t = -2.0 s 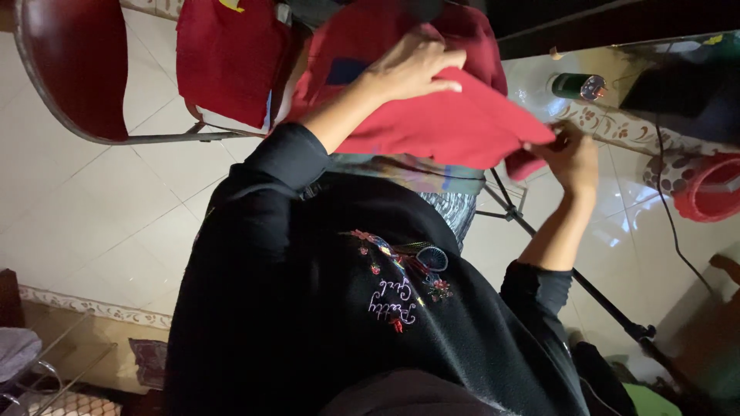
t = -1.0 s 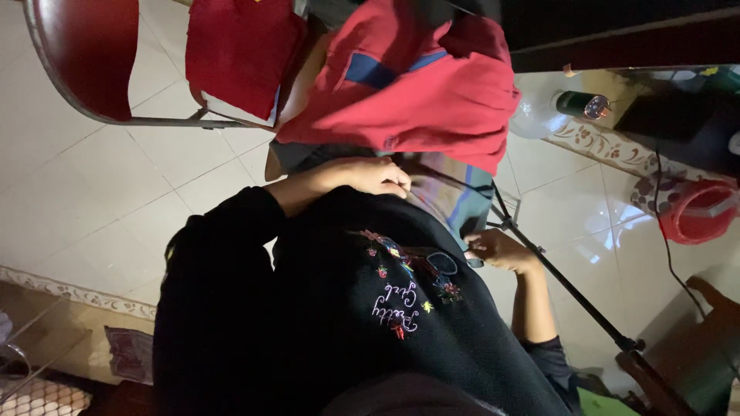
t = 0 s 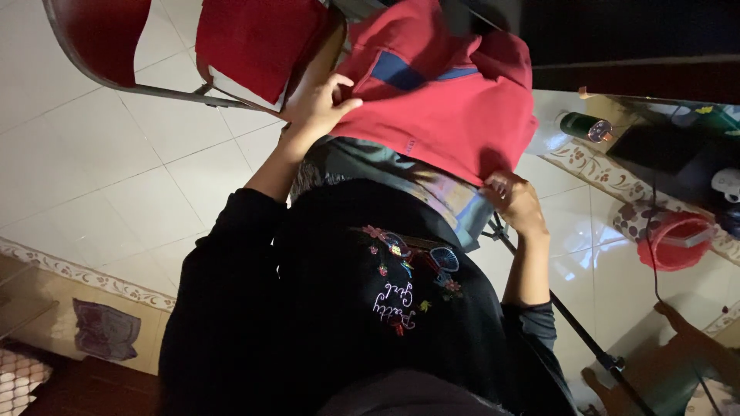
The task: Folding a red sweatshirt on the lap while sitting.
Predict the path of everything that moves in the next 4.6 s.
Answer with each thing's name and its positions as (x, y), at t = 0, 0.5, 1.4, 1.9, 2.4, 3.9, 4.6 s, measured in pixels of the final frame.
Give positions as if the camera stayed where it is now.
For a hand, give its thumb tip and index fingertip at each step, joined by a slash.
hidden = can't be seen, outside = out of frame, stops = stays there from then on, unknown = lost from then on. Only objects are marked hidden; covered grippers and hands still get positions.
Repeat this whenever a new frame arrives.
red sweatshirt with blue stripe: (435, 95) (435, 104) (439, 100) (460, 77) (492, 78) (421, 101) (426, 89)
left hand: (359, 102)/(345, 82) (334, 142)/(327, 112) (324, 86)/(322, 73) (334, 18)/(328, 5) unknown
right hand: (483, 191)/(488, 185) (504, 191)/(509, 183) (522, 179)/(517, 179) (591, 152)/(593, 156) (587, 189)/(587, 180) (446, 66)/(464, 63) (402, 101)/(409, 66)

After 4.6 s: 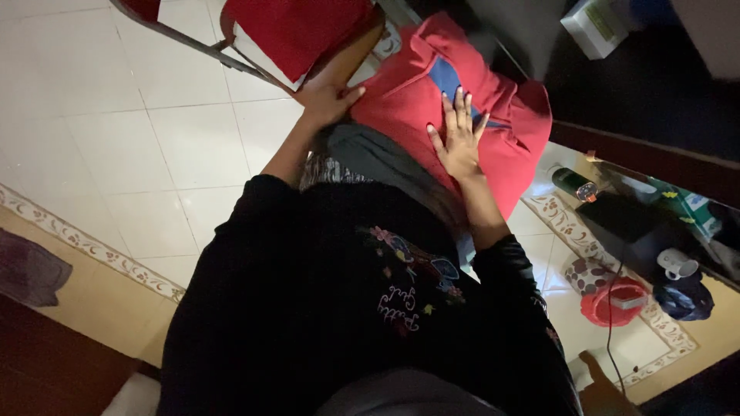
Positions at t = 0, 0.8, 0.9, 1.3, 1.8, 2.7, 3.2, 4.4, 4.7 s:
red sweatshirt with blue stripe: (457, 116) (473, 122) (474, 131) (474, 126) (488, 135) (484, 133) (483, 134) (484, 136) (493, 149)
left hand: (362, 90)/(351, 92) (416, 94)/(426, 68) (461, 113)/(474, 90) (530, 154)/(545, 138) (549, 145)/(541, 132) (449, 150)/(471, 110) (384, 156)/(405, 138) (408, 128)/(439, 125) (403, 116)/(442, 114)
right hand: (433, 124)/(449, 90) (469, 152)/(480, 125) (509, 163)/(520, 143) (540, 191)/(549, 173) (548, 207)/(554, 195) (527, 219)/(545, 204) (511, 234)/(521, 221) (516, 235)/(525, 220) (543, 246)/(548, 240)

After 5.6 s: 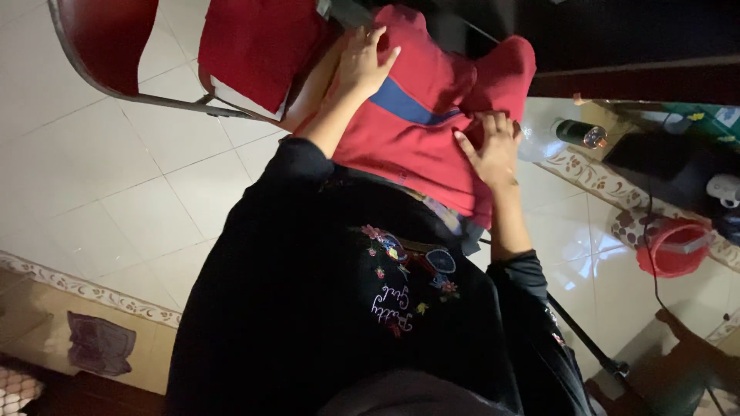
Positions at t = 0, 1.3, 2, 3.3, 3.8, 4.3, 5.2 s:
red sweatshirt with blue stripe: (428, 121) (427, 109) (420, 111) (399, 150) (378, 151) (379, 180) (385, 168)
left hand: (396, 48)/(380, 25) (353, 83)/(336, 58) (318, 138)/(316, 131) (377, 131)/(375, 100) (403, 164)/(409, 139) (444, 171)/(438, 163) (424, 192)/(437, 161)
right hand: (459, 133)/(478, 114) (409, 118)/(418, 83) (372, 173)/(358, 144) (454, 153)/(460, 129) (456, 163)/(456, 151) (468, 195)/(472, 189) (462, 191)/(437, 188)

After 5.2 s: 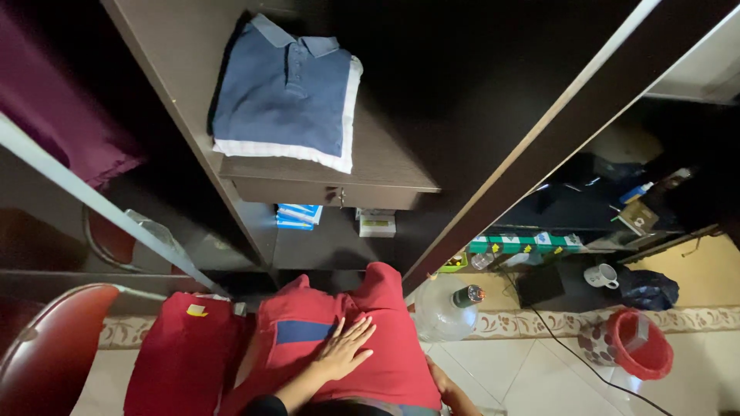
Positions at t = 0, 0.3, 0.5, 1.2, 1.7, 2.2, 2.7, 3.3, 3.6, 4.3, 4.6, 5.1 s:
red sweatshirt with blue stripe: (341, 344) (342, 343) (341, 336) (339, 330) (342, 325) (349, 320) (356, 307) (370, 311) (362, 308) (355, 310) (356, 304) (356, 299)
left hand: (372, 354)/(375, 324) (359, 347)/(361, 319) (361, 339)/(359, 313) (315, 315)/(300, 292) (307, 326)/(292, 301) (309, 318)/(295, 296) (316, 311)/(299, 290) (319, 303)/(312, 300) (313, 306)/(313, 297) (301, 319)/(308, 311) (297, 322)/(297, 307) (281, 327)/(279, 319)
right hand: (421, 348)/(400, 353) (416, 322)/(421, 306) (379, 322)/(382, 298) (364, 312)/(372, 285) (364, 317)/(366, 292) (322, 327)/(318, 299) (364, 285)/(365, 263) (325, 292)/(314, 276) (324, 291)/(310, 289) (399, 288)/(402, 284) (409, 303)/(406, 296) (432, 317)/(430, 313)

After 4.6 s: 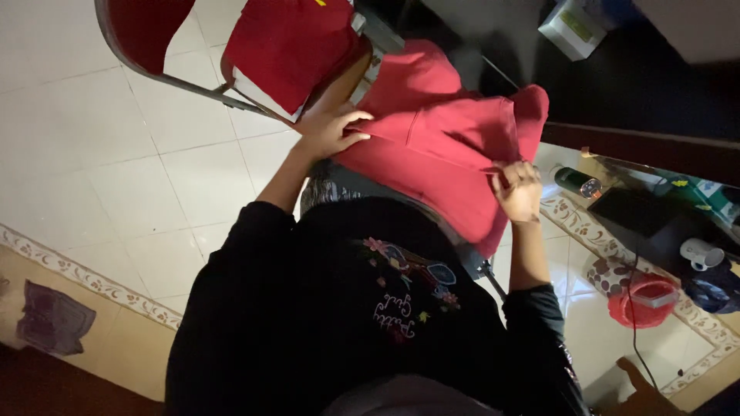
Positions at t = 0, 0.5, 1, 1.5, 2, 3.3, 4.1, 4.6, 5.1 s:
red sweatshirt with blue stripe: (439, 144) (443, 139) (443, 136) (447, 133) (439, 128) (434, 134) (432, 140) (432, 134) (447, 136)
left hand: (365, 132)/(371, 114) (343, 127)/(343, 117) (323, 125)/(322, 118) (346, 131)/(351, 130) (331, 134)/(333, 132) (349, 120)/(345, 110) (366, 125)/(360, 96) (430, 149)/(440, 120) (449, 161)/(460, 126)
right hand: (495, 172)/(498, 164) (512, 200)/(513, 195) (506, 218)/(503, 207) (490, 223)/(489, 207) (482, 218)/(482, 213) (480, 133)/(496, 109) (470, 138)/(487, 115) (411, 159)/(423, 129) (540, 187)/(550, 175)

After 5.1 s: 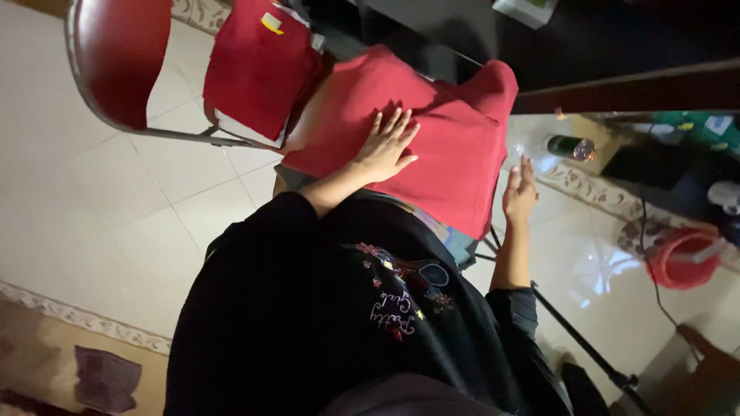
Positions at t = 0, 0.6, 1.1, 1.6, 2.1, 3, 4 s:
left hand: (418, 160)/(420, 125) (460, 182)/(478, 150) (416, 125)/(418, 94) (429, 109)/(417, 109) (447, 104)/(439, 97) (408, 100)/(402, 74) (367, 48)/(361, 46)
right hand: (513, 165)/(521, 152) (499, 182)/(489, 175) (475, 144)/(489, 121) (491, 126)/(496, 120) (495, 119)/(501, 121) (489, 138)/(499, 128) (499, 102)/(501, 104)

